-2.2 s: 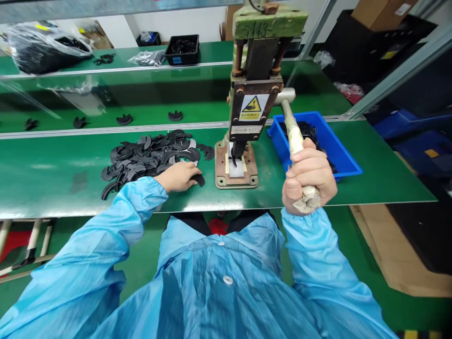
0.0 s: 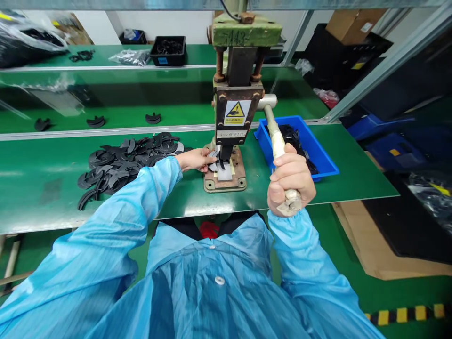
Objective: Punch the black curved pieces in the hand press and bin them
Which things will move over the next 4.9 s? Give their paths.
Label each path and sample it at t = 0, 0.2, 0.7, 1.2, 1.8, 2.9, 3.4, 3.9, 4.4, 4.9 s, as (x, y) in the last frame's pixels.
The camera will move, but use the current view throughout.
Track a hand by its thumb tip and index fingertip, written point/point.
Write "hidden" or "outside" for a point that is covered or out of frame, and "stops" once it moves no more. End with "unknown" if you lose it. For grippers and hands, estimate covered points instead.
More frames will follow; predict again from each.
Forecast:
tape-wrapped press lever: (278, 143) (279, 145) (279, 142) (377, 62) stops
black curved piece: (213, 162) (213, 162) (213, 163) (190, 182) (208, 200) (182, 109) stops
black curved piece: (222, 163) (222, 163) (222, 163) (208, 176) (218, 194) hidden hidden hidden hidden hidden
thin black strip: hidden hidden hidden hidden hidden hidden hidden hidden (268, 178) (230, 204)
left hand: (221, 161)/(214, 160) (221, 163)/(215, 160) (221, 160)/(214, 162) (205, 171)/(197, 177) (215, 187)/(202, 200) (199, 120)/(195, 121) (199, 183)/(197, 180) (205, 188)/(202, 185) (217, 194)/(216, 188) (226, 210)/(228, 202)
right hand: (273, 186)/(276, 188) (272, 185)/(276, 188) (281, 180)/(285, 177) (241, 169)/(245, 153) (218, 197)/(218, 196) (289, 160)/(287, 157) (277, 165)/(281, 161) (276, 162)/(279, 159) (271, 181)/(272, 176) (235, 206)/(236, 201)

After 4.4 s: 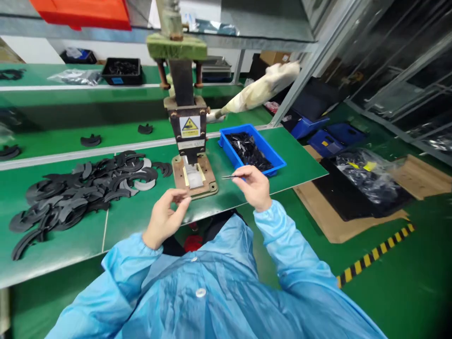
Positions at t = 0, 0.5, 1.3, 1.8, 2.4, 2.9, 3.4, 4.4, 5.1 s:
tape-wrapped press lever: (256, 93) (256, 93) (254, 95) (227, 150) stops
thin black strip: (230, 176) (200, 205) (189, 170) hidden hidden hidden hidden hidden hidden
black curved piece: hidden hidden hidden hidden (146, 180) (165, 184) (177, 172) (190, 172) (190, 169)
left hand: (188, 200)/(186, 195) (198, 212)/(198, 204) (184, 172)/(189, 170) (185, 172)/(190, 171) (145, 190)/(145, 181) (162, 186)/(163, 180) (181, 168)/(173, 174) (194, 170)/(189, 170) (171, 176)/(170, 162)
right hand: (233, 178)/(234, 174) (206, 207)/(206, 202) (294, 85)/(257, 65) (227, 184)/(235, 188) stops

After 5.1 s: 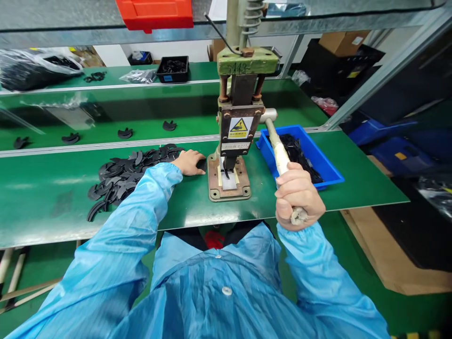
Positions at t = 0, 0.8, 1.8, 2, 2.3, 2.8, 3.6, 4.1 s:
tape-wrapped press lever: (281, 158) (282, 160) (280, 159) (279, 159) (280, 159) (279, 160) (347, 94) (347, 94)
black curved piece: (226, 170) (226, 170) (226, 170) (226, 170) (226, 170) (226, 170) (216, 180) (226, 204)
black curved piece: (201, 163) (191, 188) (195, 180) (210, 170) (217, 170) (217, 170) (208, 182) (217, 203)
left hand: (205, 174)/(206, 159) (192, 201)/(195, 192) (203, 176)/(197, 181) (217, 171)/(210, 172) (224, 170)/(215, 170) (225, 170)/(217, 171) (213, 174)/(211, 182) (223, 199)/(220, 206)
right hand: (276, 199)/(281, 203) (279, 200)/(281, 203) (278, 199)/(282, 203) (278, 199)/(281, 203) (278, 199)/(281, 203) (279, 200)/(281, 203) (262, 160)/(272, 147) (220, 205)/(223, 202)

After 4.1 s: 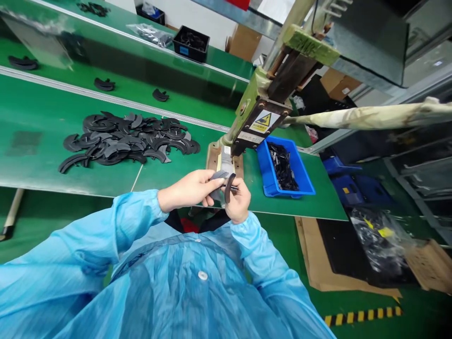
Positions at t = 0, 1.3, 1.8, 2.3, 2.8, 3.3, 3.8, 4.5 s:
black curved piece: (220, 185) (217, 157) (199, 104) stops
thin black strip: hidden hidden hidden hidden (293, 166) (235, 200) (230, 228) (226, 204)
left hand: (231, 181)/(222, 187) (215, 154)/(206, 159) (210, 117)/(206, 118) (207, 180)/(205, 178) (206, 185)/(204, 184) (228, 206)/(226, 200) (224, 236)/(225, 227) (225, 206)/(222, 207)
right hand: (223, 187)/(223, 185) (248, 187)/(250, 178) (287, 176)/(288, 173) (273, 170)/(277, 167) (294, 158)/(297, 158) (244, 205)/(244, 201) (233, 230)/(240, 225) (229, 210)/(233, 204)

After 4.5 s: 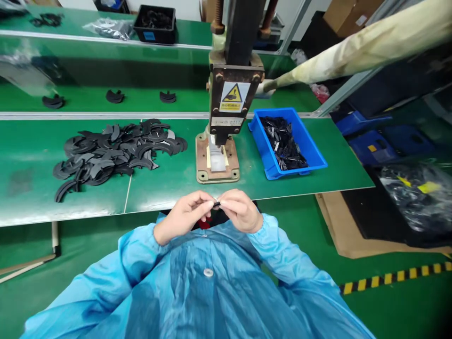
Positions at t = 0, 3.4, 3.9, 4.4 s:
tape-wrapped press lever: (353, 53) (275, 137) stops
black curved piece: hidden (204, 149) (211, 150) (217, 152)
left hand: (215, 206)/(214, 205) (211, 145)/(199, 150) (220, 151)/(211, 150) (216, 157)/(213, 156)
right hand: (223, 207)/(219, 203) (267, 181)/(269, 182) unknown

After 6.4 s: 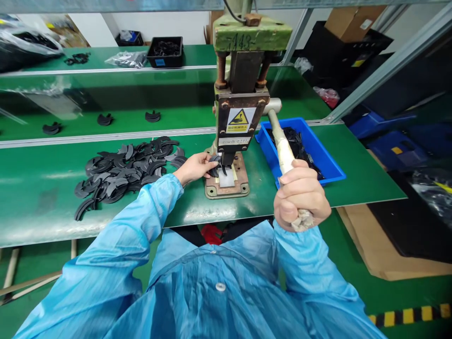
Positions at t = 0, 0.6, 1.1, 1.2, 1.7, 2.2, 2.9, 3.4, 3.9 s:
tape-wrapped press lever: (285, 154) (295, 150) (397, 71) stops
black curved piece: (223, 167) (223, 167) (208, 185) (209, 190) (217, 199) hidden hidden hidden hidden
black curved piece: (214, 165) (214, 167) (181, 195) (182, 200) (200, 211) (203, 189) (184, 115) stops
left hand: (221, 164)/(212, 165) (223, 164)/(211, 167) (203, 180)/(195, 184) (202, 187)/(196, 190) (211, 195)/(201, 203) (209, 177)/(202, 184) (199, 142)/(195, 142) (202, 183)/(200, 181) (205, 190)/(203, 186)
right hand: (280, 202)/(282, 204) (303, 193)/(305, 185) (228, 186)/(230, 171) (217, 196)/(215, 187) (216, 203)/(216, 202) (233, 199)/(231, 191) (298, 168)/(299, 161) (288, 170)/(287, 167) (285, 172)/(287, 169)

